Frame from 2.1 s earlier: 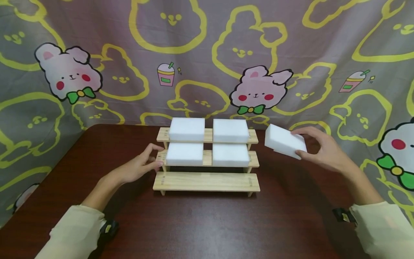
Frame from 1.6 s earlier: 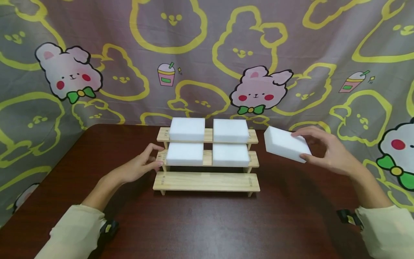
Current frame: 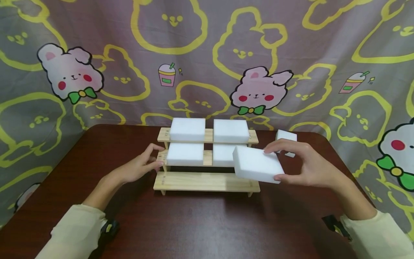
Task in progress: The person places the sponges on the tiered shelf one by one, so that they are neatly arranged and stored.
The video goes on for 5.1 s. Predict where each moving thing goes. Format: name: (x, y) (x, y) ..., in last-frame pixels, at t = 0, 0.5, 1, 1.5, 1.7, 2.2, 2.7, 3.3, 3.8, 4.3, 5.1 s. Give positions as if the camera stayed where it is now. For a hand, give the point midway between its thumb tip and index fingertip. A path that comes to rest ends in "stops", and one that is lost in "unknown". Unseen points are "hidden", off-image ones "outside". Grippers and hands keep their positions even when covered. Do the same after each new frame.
white rectangular sponge: (258, 165) (247, 171) (236, 176) (225, 181) (221, 183) (210, 188) (201, 191) (195, 191) (190, 187) stops
right hand: (270, 168) (259, 175) (248, 180) (236, 186) (232, 187) (222, 192) (212, 194) (206, 193) (201, 191) stops

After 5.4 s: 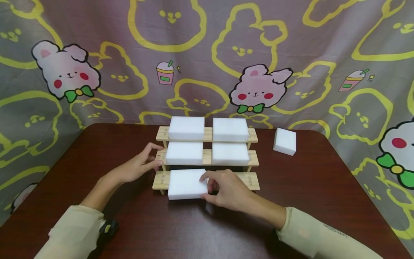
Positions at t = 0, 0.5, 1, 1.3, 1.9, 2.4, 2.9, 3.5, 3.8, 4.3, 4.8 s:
white rectangular sponge: (188, 184) (185, 181) (183, 179) stops
right hand: (201, 190) (198, 189) (196, 185) (195, 184) (195, 182) (195, 183) (209, 182) (236, 173) (248, 167) (259, 160) (266, 155)

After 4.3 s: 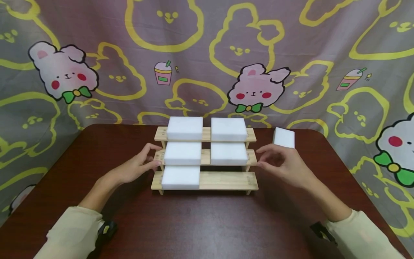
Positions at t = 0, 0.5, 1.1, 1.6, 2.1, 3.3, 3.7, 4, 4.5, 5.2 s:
white rectangular sponge: (283, 140) (283, 140) (283, 140) (283, 141) (278, 145) (275, 147) (276, 145) stops
right hand: (257, 160) (264, 155) (279, 147) (283, 143) (280, 147) (282, 153) (285, 150) (287, 149) (288, 148) (292, 146)

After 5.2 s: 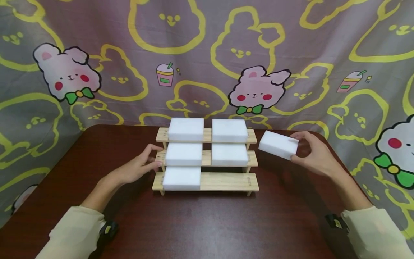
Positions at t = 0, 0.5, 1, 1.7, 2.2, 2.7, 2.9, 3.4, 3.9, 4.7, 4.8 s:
white rectangular sponge: (278, 145) (278, 147) (280, 149) (281, 150) (280, 150) (273, 156) (269, 160) (260, 168) (250, 176) (235, 185) (234, 185)
right hand: (292, 147) (292, 149) (296, 149) (297, 149) (296, 152) (289, 157) (285, 161) (278, 169) (269, 178) (252, 187) (251, 188)

